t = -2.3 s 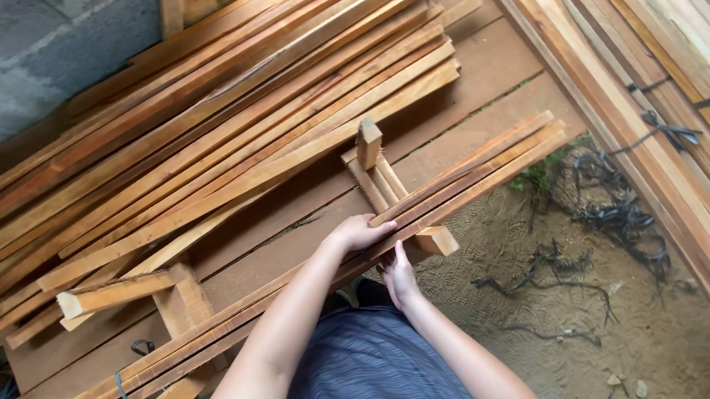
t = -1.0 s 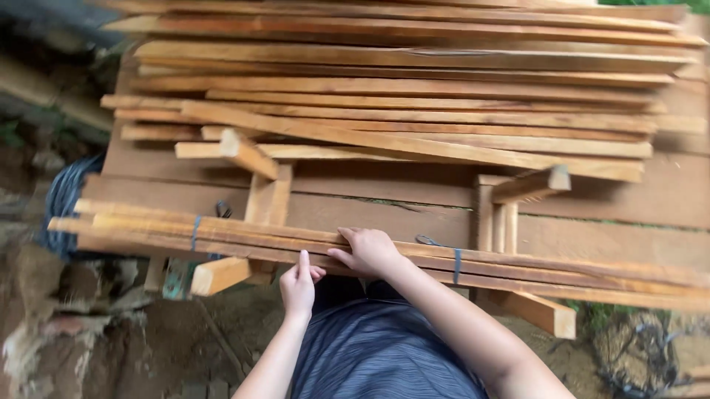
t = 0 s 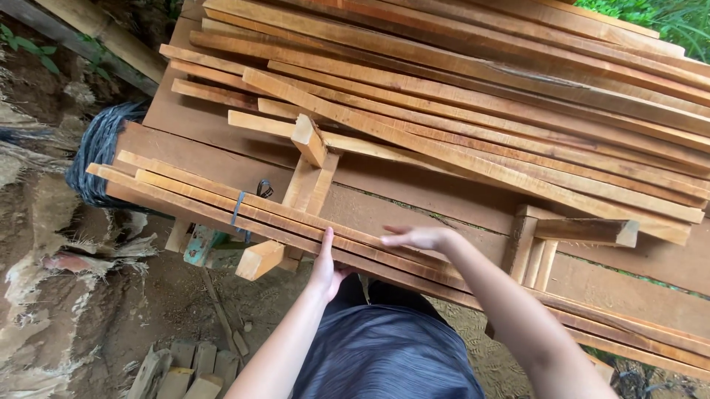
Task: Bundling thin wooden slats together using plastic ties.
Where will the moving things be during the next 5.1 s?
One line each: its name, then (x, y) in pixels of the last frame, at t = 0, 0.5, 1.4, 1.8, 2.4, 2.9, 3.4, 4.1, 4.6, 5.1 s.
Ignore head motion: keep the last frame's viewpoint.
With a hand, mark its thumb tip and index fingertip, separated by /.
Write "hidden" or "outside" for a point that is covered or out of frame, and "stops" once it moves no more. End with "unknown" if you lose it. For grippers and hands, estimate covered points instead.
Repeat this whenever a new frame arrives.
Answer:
tied bundle of brown wooden slats: (394, 264) (389, 254) (401, 255) (423, 270) (442, 268) (437, 261) (434, 264) (394, 258) (370, 258) (371, 261)
left hand: (329, 220)/(331, 238) (320, 226)/(331, 230) (334, 226)/(340, 245) (455, 281)/(445, 287) (491, 306)/(492, 260) (487, 313)/(502, 258) (486, 311)/(505, 260) (318, 237)/(308, 261) (295, 228)/(304, 242) (295, 230)/(303, 244)
right hand: (376, 242)/(385, 230) (397, 268)/(409, 237) (394, 281)/(415, 228) (473, 307)/(467, 310) (578, 297)/(521, 294) (578, 299)/(530, 292) (571, 300)/(520, 301) (381, 245)/(401, 243) (362, 247)/(384, 246) (369, 248)/(385, 241)

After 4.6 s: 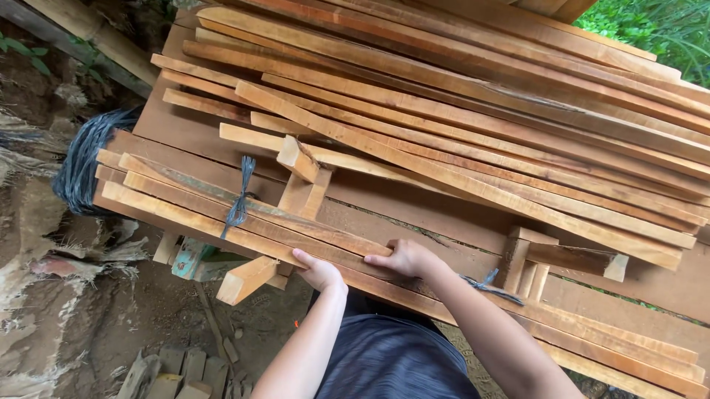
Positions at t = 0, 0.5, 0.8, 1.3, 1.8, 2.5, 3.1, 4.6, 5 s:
tied bundle of brown wooden slats: (372, 270) (372, 274) (387, 275) (403, 277) (400, 277) (406, 288) (453, 302) outside outside
left hand: (297, 241)/(306, 253) (297, 243)/(304, 256) (302, 241)/(300, 261) (304, 252)/(311, 251) (304, 253)/(303, 255) (322, 270)/(335, 266) (345, 296)/(356, 277) outside outside
right hand: (364, 260)/(386, 258) (371, 262)/(387, 253) (420, 277)/(429, 263) (429, 272)/(453, 265) (429, 273)/(449, 265) (440, 300)/(446, 282) (503, 335)/(521, 293) outside outside

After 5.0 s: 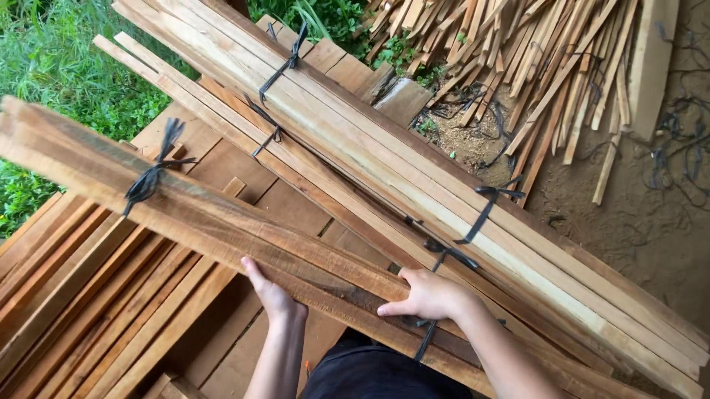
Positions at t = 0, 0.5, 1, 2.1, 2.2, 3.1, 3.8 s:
tied bundle of brown wooden slats: (338, 288) (336, 211) (327, 197) (361, 186) (366, 188) (362, 212) (350, 180)
left hand: (243, 264)/(257, 253) (266, 173)/(280, 181) (295, 165)/(293, 187) (314, 170)/(322, 178) (321, 172)/(329, 178) (328, 198)/(329, 209) (324, 156)/(317, 176)
right hand: (380, 318)/(402, 292) (367, 234)/(390, 223) (361, 231)/(382, 218) (388, 224)/(395, 173) (393, 227)/(400, 176) (381, 253)/(384, 221) (370, 216)/(368, 186)

